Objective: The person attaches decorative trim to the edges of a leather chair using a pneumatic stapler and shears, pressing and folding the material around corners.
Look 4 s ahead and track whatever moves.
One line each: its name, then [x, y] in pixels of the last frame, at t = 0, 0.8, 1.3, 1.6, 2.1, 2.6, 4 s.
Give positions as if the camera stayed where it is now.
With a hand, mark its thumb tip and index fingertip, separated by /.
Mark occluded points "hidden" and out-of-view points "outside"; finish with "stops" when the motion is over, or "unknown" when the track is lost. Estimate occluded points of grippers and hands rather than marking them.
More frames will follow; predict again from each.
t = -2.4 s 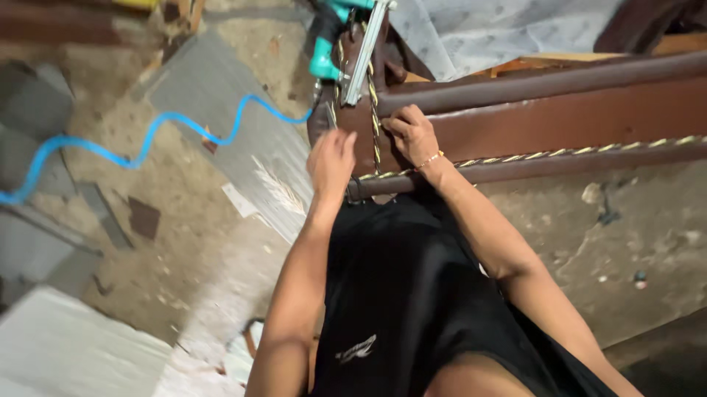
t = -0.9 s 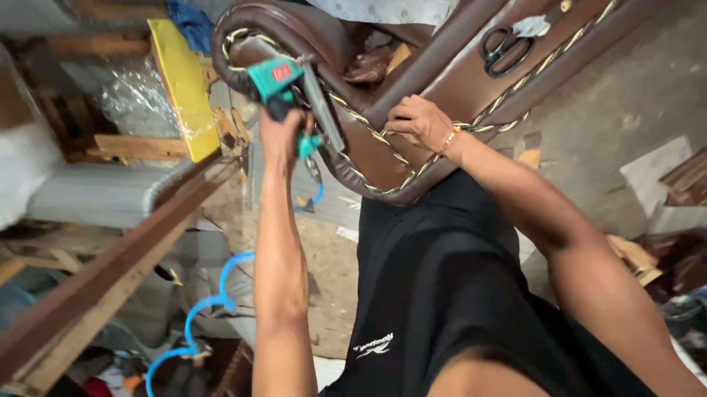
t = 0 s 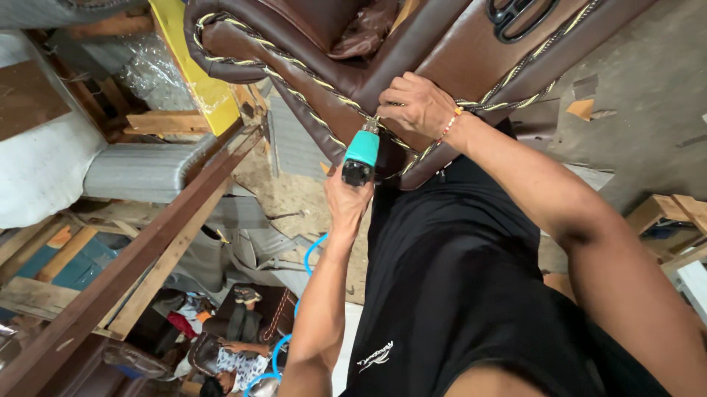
teal pneumatic stapler: [361, 154] [369, 151] [377, 142] [380, 134] [383, 137] [366, 144] [370, 141]
black and gold twisted trim cord: [389, 119] [389, 112] [389, 98] [389, 91] [391, 87] [387, 109] [387, 111]
left hand: [368, 169]/[359, 161] [372, 170]/[365, 143] [381, 160]/[372, 133] [385, 151]/[372, 124] [382, 156]/[372, 125] [372, 159]/[362, 139] [377, 156]/[367, 146]
right hand: [394, 116]/[383, 113] [395, 110]/[388, 105] [402, 97]/[392, 90] [399, 91]/[393, 84] [402, 87]/[392, 80] [397, 110]/[384, 103] [391, 111]/[384, 106]

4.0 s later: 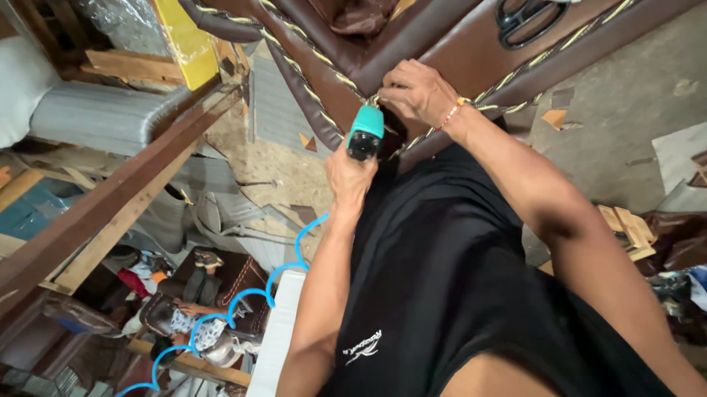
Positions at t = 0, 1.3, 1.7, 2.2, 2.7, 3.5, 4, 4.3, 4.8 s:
teal pneumatic stapler: [366, 131] [319, 238] [229, 290] [213, 337] [258, 331] [217, 376] [217, 376] [282, 295] [325, 232]
black and gold twisted trim cord: [387, 104] [441, 108] [450, 92] [472, 108] [529, 60] outside [450, 22] [428, 56] [456, 39]
left hand: [372, 147]/[363, 136] [352, 155]/[334, 149] [339, 133]/[299, 116] [338, 166]/[306, 144] [354, 203]/[324, 188] [352, 158]/[353, 154] [340, 212]/[320, 214] [354, 223]/[331, 222] [362, 215]/[341, 217]
right hand: [390, 103]/[384, 98] [474, 136]/[484, 126] [479, 120]/[494, 107] [588, 102]/[597, 82] outside outside outside outside outside

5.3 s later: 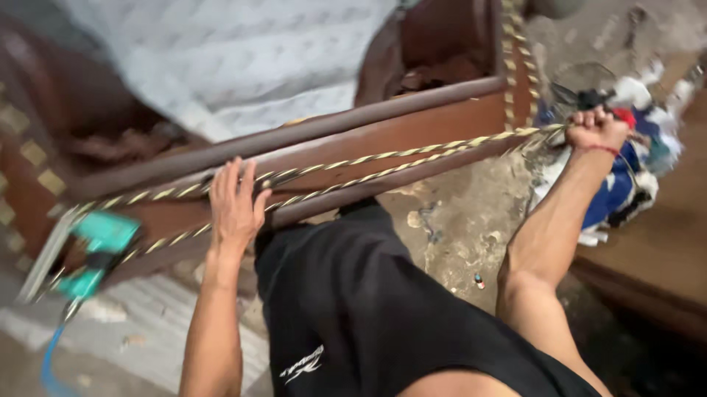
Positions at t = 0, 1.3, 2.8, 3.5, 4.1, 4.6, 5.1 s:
teal pneumatic stapler: [86, 248] [86, 248] [142, 238] [402, 187] [456, 173] [443, 165] [460, 160]
black and gold twisted trim cord: [365, 160] [421, 111] [376, 157] [407, 127] [416, 117] [403, 123] [402, 121]
left hand: [265, 192]/[249, 164] [402, 112]/[405, 105] [184, 225]/[166, 220] [426, 186]/[415, 185] [478, 167]/[459, 174] [461, 169]/[445, 178] [477, 159]/[468, 172]
right hand: [616, 98]/[614, 108] [467, 120]/[471, 107] [532, 127]/[536, 126] [516, 101]/[518, 98] [495, 87]/[484, 78] [491, 91]/[482, 87] [507, 104]/[503, 98]

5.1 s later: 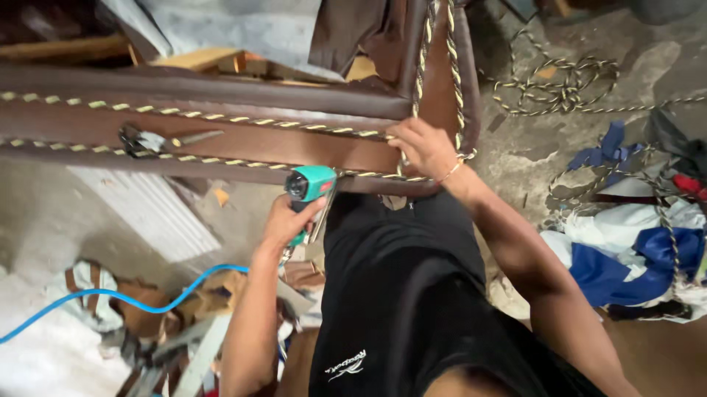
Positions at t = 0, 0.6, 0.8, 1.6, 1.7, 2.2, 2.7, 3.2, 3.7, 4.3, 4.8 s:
teal pneumatic stapler: [310, 192] [400, 112] [403, 116] [403, 106] [402, 106] [399, 111] [360, 196] [184, 277] outside outside outside
black and gold twisted trim cord: [249, 121] [260, 113] [260, 114] [264, 107] [264, 106] [265, 108] [225, 135] [185, 139] [147, 128] [180, 115] [180, 114]
left hand: [323, 202]/[316, 207] [387, 167]/[374, 162] [386, 170]/[372, 163] [388, 164]/[380, 159] [387, 164]/[379, 158] [384, 167]/[373, 165] [352, 202]/[338, 183] [245, 237]/[230, 217] [116, 190]/[108, 189] [120, 148]/[117, 139] [126, 144]/[123, 139]
right hand: [393, 144]/[391, 135] [411, 128]/[409, 122] [413, 129]/[409, 122] [411, 127]/[408, 121] [410, 126]/[408, 121] [408, 126]/[407, 123] [400, 146]/[400, 135] [297, 160]/[290, 116] [204, 142]/[197, 101] [153, 120]/[147, 87] [153, 115]/[144, 83]

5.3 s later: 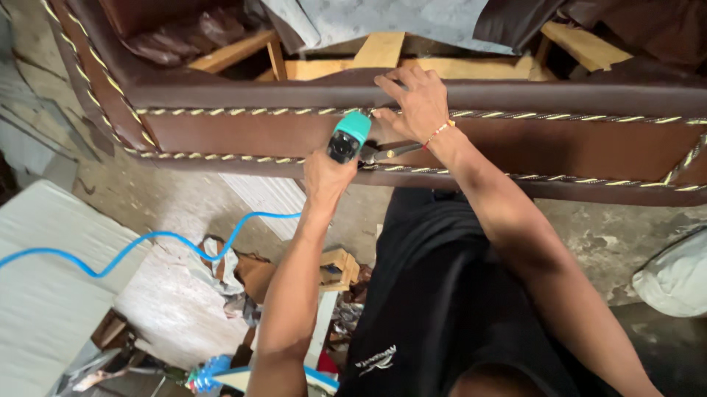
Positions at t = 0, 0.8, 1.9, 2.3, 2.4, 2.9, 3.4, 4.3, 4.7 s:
teal pneumatic stapler: [348, 137] [429, 173] [560, 158] [582, 161] [584, 159] [574, 156] [571, 148] [570, 147] [487, 232]
black and gold twisted trim cord: [387, 112] [473, 131] [560, 119] [552, 113] [552, 111] [541, 112] [521, 104] [512, 108] [489, 137]
left hand: [355, 149]/[345, 151] [440, 179]/[419, 171] [572, 162]/[546, 168] [589, 157]/[574, 166] [589, 155]/[574, 163] [579, 152]/[572, 166] [579, 147]/[563, 155] [589, 145]/[566, 145] [499, 222]/[499, 231]
right hand: [379, 116]/[377, 81] [564, 140]/[593, 93] [602, 122]/[636, 87] [603, 121]/[636, 81] [602, 120]/[636, 81] [596, 117]/[621, 76] [590, 111]/[612, 74] [590, 110]/[610, 78] [596, 127]/[628, 82]

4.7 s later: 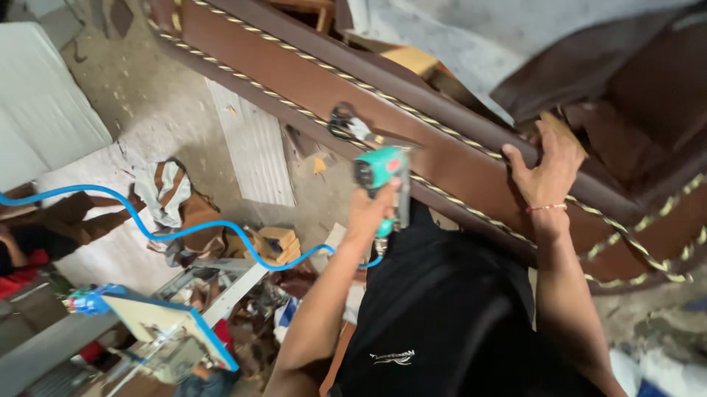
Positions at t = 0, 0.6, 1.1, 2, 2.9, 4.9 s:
teal pneumatic stapler: [383, 179] [247, 92] [254, 78] [280, 101] [365, 123] hidden
black-handled shears: [356, 128] [356, 128] [356, 128] [356, 128] [428, 158] [525, 247]
black and gold twisted trim cord: [425, 119] [372, 104] [353, 83] [396, 120] [396, 120] [552, 208]
left hand: [397, 179]/[395, 193] [262, 92]/[266, 100] [272, 82]/[270, 83] [288, 121]/[284, 105] [434, 177]/[441, 161] [518, 278]/[508, 255]
right hand: [498, 149]/[531, 124] [283, 68]/[300, 29] [284, 58]/[292, 23] [415, 122]/[429, 100] [634, 305]/[642, 301] [621, 171]/[612, 171]

